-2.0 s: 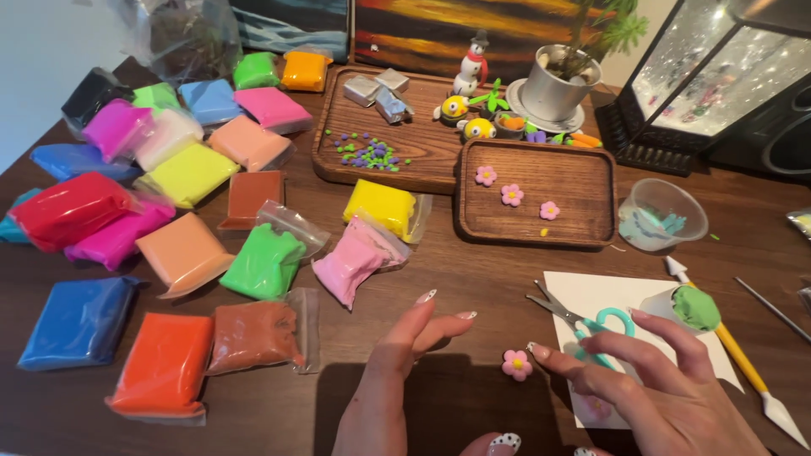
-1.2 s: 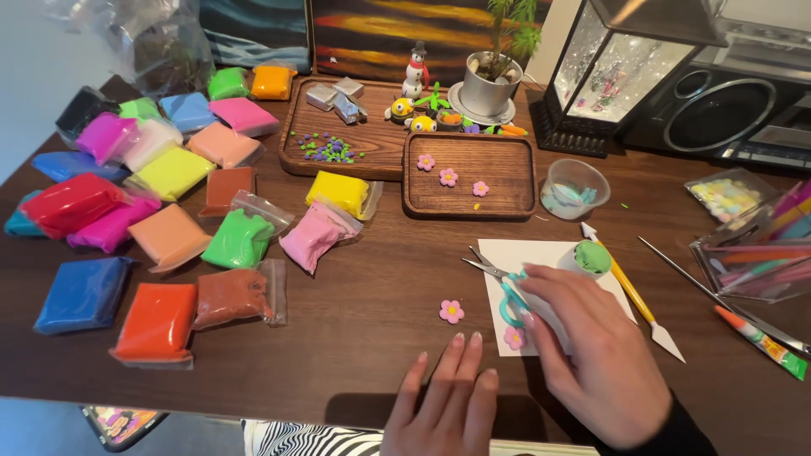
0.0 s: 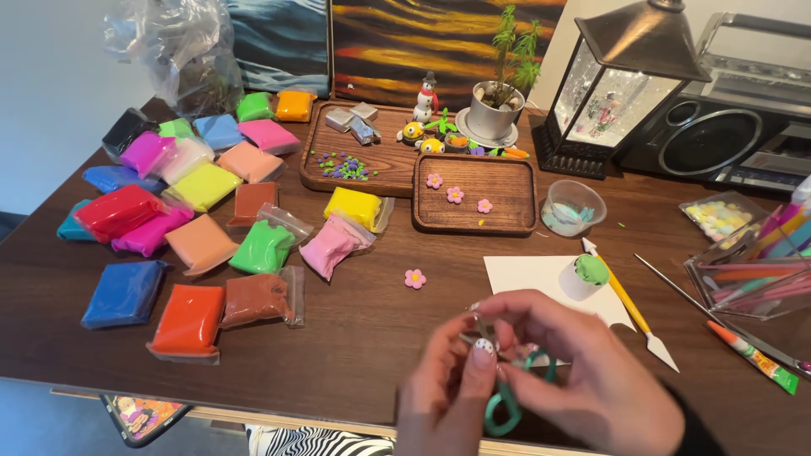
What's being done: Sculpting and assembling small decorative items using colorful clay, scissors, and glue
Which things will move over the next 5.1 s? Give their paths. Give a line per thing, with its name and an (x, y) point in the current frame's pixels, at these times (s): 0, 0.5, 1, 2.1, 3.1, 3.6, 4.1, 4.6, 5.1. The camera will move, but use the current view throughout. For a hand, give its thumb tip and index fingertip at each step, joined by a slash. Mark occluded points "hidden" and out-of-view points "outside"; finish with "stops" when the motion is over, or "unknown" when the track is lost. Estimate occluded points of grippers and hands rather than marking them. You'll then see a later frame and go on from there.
small teal-handled scissors: (507, 370) (504, 392) (549, 399) (541, 336) (531, 340) (523, 330) (531, 340) (534, 342) (540, 327)
left hand: (486, 354)/(483, 329) (499, 419)/(480, 355) (522, 441)/(472, 336) (458, 353)/(465, 341) (460, 354)/(465, 340) (482, 375)/(467, 337) (458, 353)/(466, 338) (461, 351)/(466, 337) (518, 371)/(470, 321)
right hand: (496, 365)/(480, 309) (504, 417)/(477, 413) (539, 393)/(528, 389) (523, 342)/(494, 300) (521, 339)/(486, 304) (506, 341)/(478, 303) (522, 336)/(494, 309) (524, 334)/(499, 307) (526, 318)/(506, 289)

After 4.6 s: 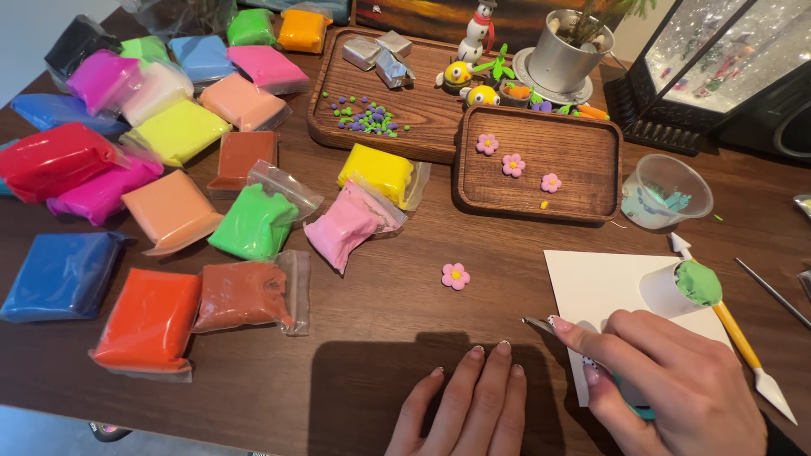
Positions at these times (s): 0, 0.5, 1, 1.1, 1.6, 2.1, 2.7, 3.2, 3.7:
small teal-handled scissors: (606, 376) (624, 362) (608, 375) (604, 373) (596, 370) outside (801, 354) outside outside
left hand: (515, 392)/(520, 370) (596, 429)/(523, 343) (551, 394)/(517, 354) (548, 393)/(516, 360) (545, 392)/(517, 358) (514, 383)/(516, 353) (490, 354)/(503, 343) outside outside
right hand: (593, 364)/(561, 324) (605, 349)/(578, 306) (590, 366)/(562, 330) (584, 363)/(555, 330) (581, 360)/(545, 326) (774, 397)/(782, 335) (785, 381)/(800, 319) outside unknown

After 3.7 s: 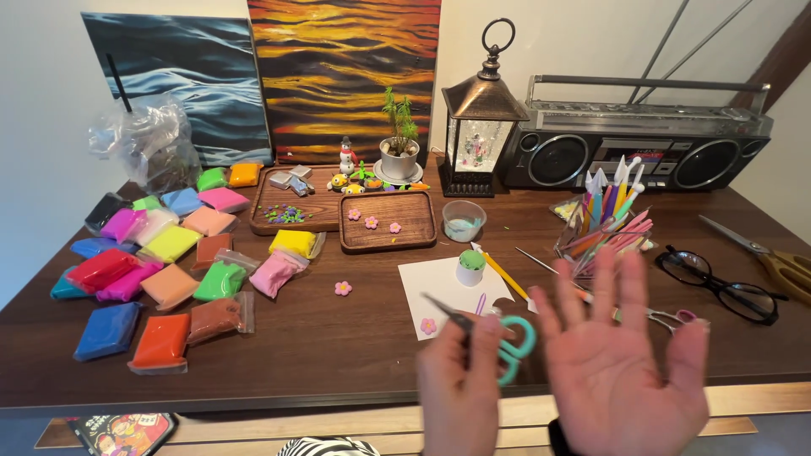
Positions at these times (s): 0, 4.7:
small teal-handled scissors: (494, 339) (271, 213)
left hand: (492, 317)/(509, 334) (392, 435)/(404, 419)
right hand: (693, 321)/(618, 248) (593, 313)/(582, 295)

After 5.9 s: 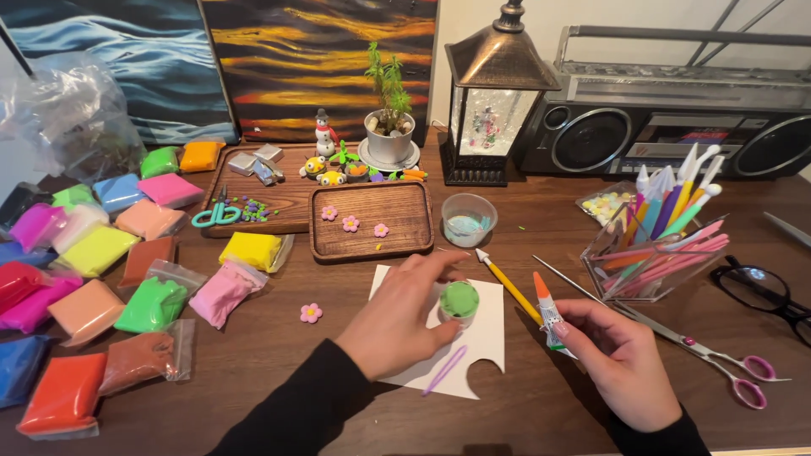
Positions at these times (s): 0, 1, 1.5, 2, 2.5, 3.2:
glue tube with orange cap: (551, 317) (498, 302) (460, 308) (463, 317) stops
small white cup topped with green clay: (457, 305) (407, 290) (404, 328) (403, 334) stops
white paper sheet with round cutout: (454, 345) (429, 343) stops
yellow sculpting tool with white tips: (514, 293) (514, 293) (514, 293) (514, 293) (522, 294) (531, 265)
purple plastic tweezers: (445, 370) (430, 376) stops
left hand: (454, 327)/(468, 258) (406, 313)/(403, 250) (412, 373)/(401, 276) (408, 377)/(398, 285) (388, 368)/(397, 285) (394, 371)/(395, 292)
right hand: (557, 329)/(546, 308) (503, 316)/(497, 298) (479, 318)/(473, 309) (468, 348)/(458, 329) (526, 328)/(555, 325) (505, 296)/(496, 287)

